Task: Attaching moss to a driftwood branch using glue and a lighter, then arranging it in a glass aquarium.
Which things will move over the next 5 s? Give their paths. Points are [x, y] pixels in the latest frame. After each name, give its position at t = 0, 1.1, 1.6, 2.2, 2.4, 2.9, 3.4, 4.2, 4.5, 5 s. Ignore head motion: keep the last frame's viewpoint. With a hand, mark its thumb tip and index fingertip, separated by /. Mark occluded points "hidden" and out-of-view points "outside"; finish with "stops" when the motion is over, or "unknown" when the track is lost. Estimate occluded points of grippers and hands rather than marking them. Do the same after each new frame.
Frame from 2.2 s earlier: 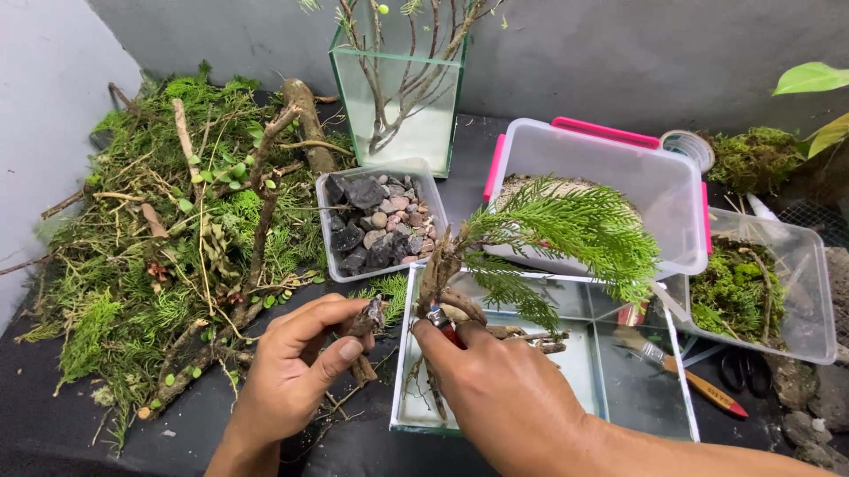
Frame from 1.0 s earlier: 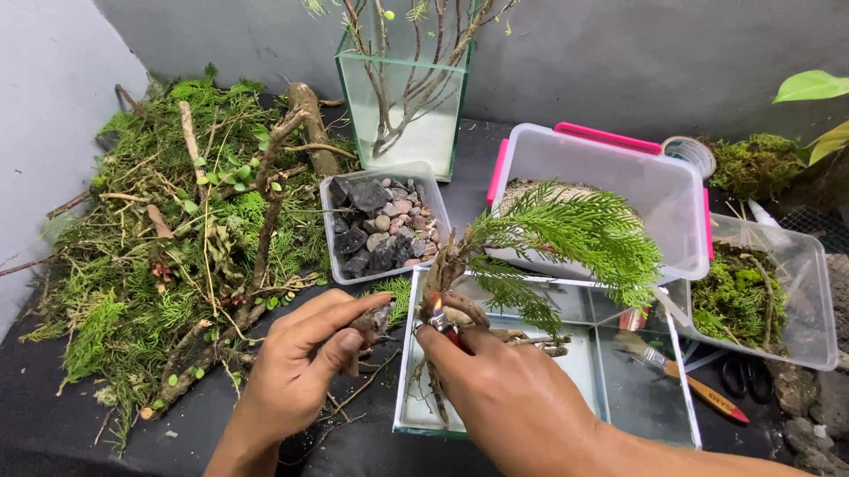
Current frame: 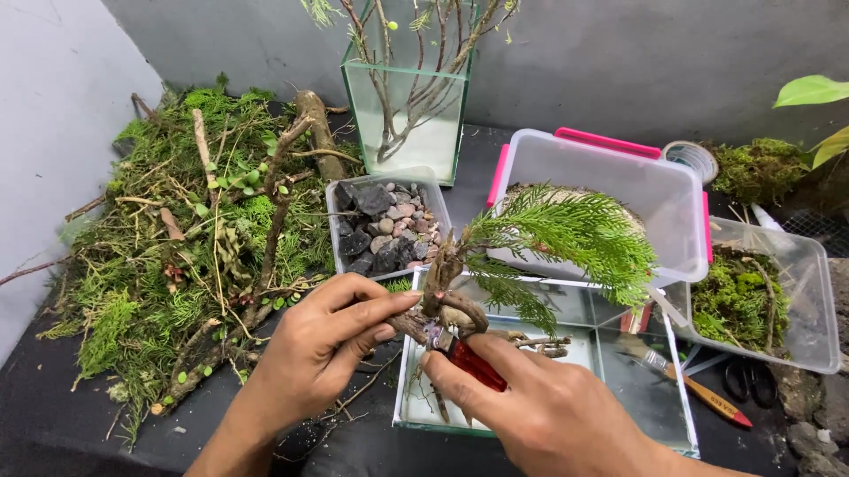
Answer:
red lighter: [471, 362] [471, 370] [495, 385] [488, 362] [496, 364] [486, 369] [485, 371] [481, 368] [485, 365] [488, 367]
short piece of driftwood: [406, 326] [401, 330] [379, 313] [391, 325] [401, 327] [416, 334] [418, 331] stops
left hand: [389, 326]/[415, 293] [382, 327]/[410, 297] [358, 315]/[382, 281] [375, 325]/[399, 294] [385, 330]/[408, 297] [399, 334]/[426, 304] [403, 335]/[427, 302] [406, 332]/[428, 299] stops
right hand: [498, 385]/[431, 363] [500, 397]/[434, 373] [488, 424]/[448, 376] [498, 399]/[450, 355] [518, 389]/[458, 371] [517, 393]/[448, 380] [514, 392]/[448, 382] [508, 388]/[445, 377] [514, 388]/[445, 370] [515, 385]/[446, 369]

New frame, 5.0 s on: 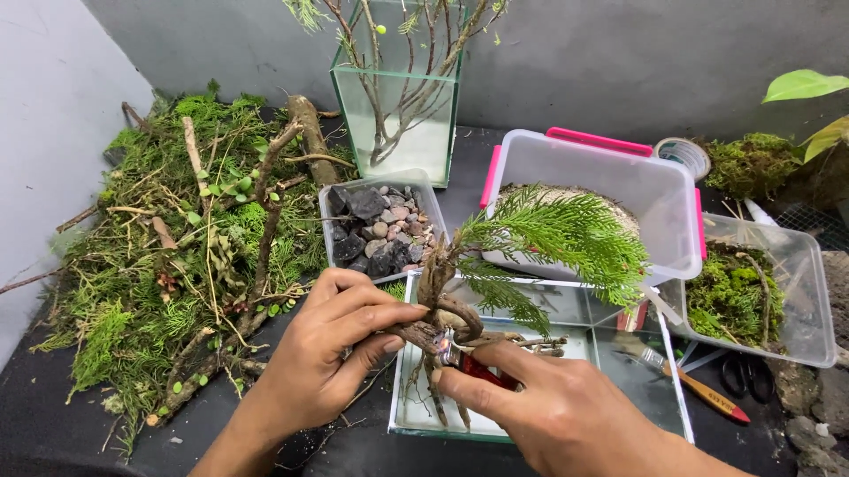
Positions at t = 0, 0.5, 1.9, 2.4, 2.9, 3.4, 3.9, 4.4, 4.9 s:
red lighter: [483, 371] [484, 376] [485, 379] [482, 386] [486, 394] [727, 429] [730, 436] [707, 446] [707, 446]
short piece of driftwood: [417, 335] [416, 340] [418, 348] [411, 347] [415, 352] [401, 355] [410, 370] [375, 343] [433, 347]
left hand: [400, 335]/[421, 307] [395, 336]/[418, 311] [388, 347]/[400, 340] [393, 352]/[404, 319] [397, 355]/[410, 323] [385, 360]/[404, 330] [403, 381]/[413, 343] [391, 358]/[352, 347] [447, 361]/[413, 369]
right hand: [511, 388]/[441, 374] [512, 395]/[443, 382] [510, 399]/[442, 383] [516, 403]/[442, 394] [513, 402]/[442, 395] [655, 405]/[676, 313] [706, 444]/[726, 395] [707, 415]/[749, 385] [447, 402]/[451, 369]

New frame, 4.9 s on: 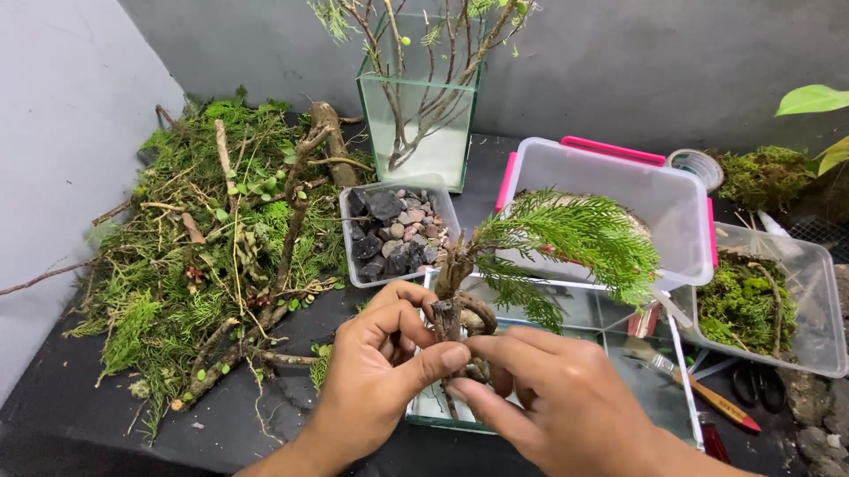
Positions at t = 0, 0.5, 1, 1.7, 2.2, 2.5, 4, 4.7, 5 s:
left hand: [461, 352]/[429, 358] [398, 292]/[404, 297] [424, 267]/[438, 251] [432, 275]/[446, 260] [436, 279]/[446, 263] stops
right hand: [460, 390]/[465, 360] [463, 379]/[485, 392] [447, 366]/[484, 380] [442, 359]/[481, 379] [438, 356]/[482, 380] [437, 354]/[482, 379] [436, 350]/[490, 370] stops

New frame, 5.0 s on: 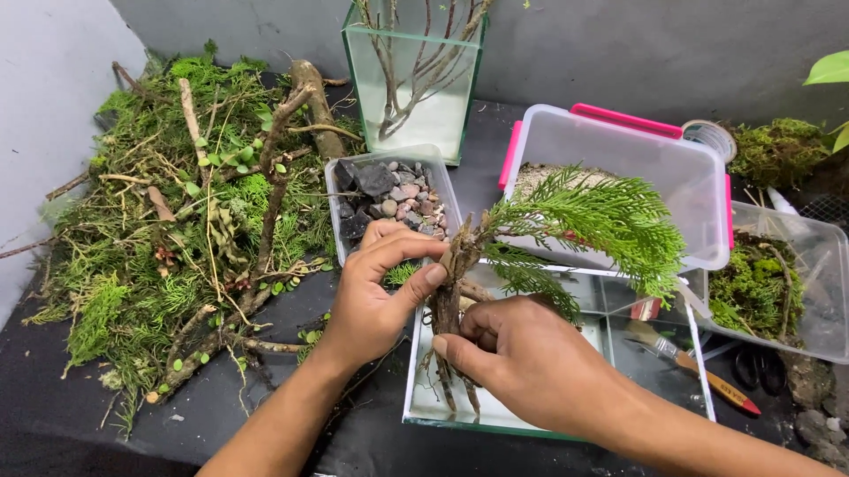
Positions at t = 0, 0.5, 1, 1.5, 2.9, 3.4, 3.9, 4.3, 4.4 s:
left hand: [443, 269]/[448, 252] [443, 268]/[448, 253] [442, 268]/[447, 252] [443, 269]/[447, 253] [432, 285]/[447, 250] stops

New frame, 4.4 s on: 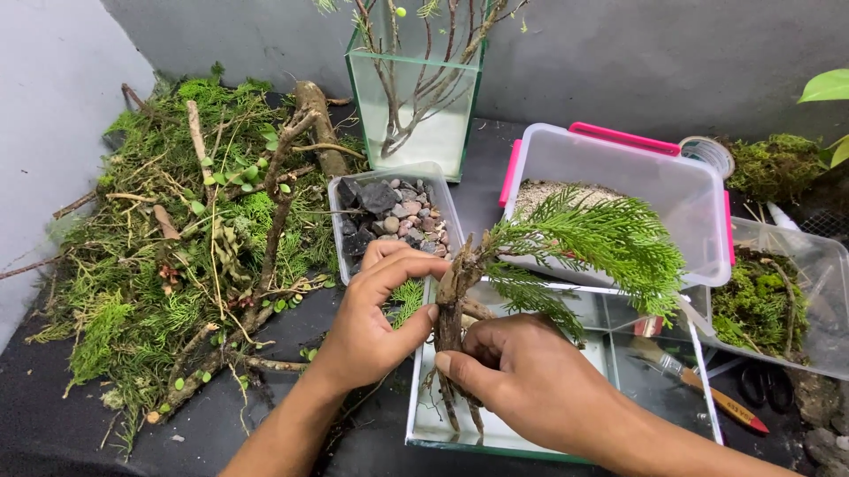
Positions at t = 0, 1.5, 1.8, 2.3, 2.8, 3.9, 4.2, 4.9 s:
right hand: [441, 359]/[486, 387] [442, 355]/[482, 391] [445, 357]/[479, 391] [449, 378]/[472, 397] [445, 369]/[481, 398] [448, 367]/[478, 395] [448, 366]/[474, 393] [452, 373]/[469, 382]

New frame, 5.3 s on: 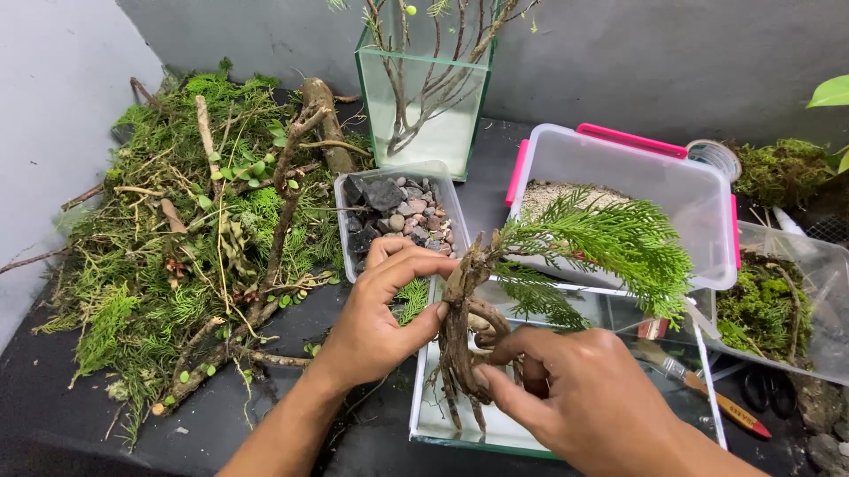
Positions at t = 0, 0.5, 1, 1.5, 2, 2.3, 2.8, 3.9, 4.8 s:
right hand: [485, 377]/[495, 367] [479, 394]/[497, 378] [464, 390]/[484, 371] [473, 395]/[486, 381] [721, 341]/[692, 349] [737, 258]/[710, 275] [719, 259]/[718, 258] [738, 282]/[726, 275] [447, 395]/[503, 389]

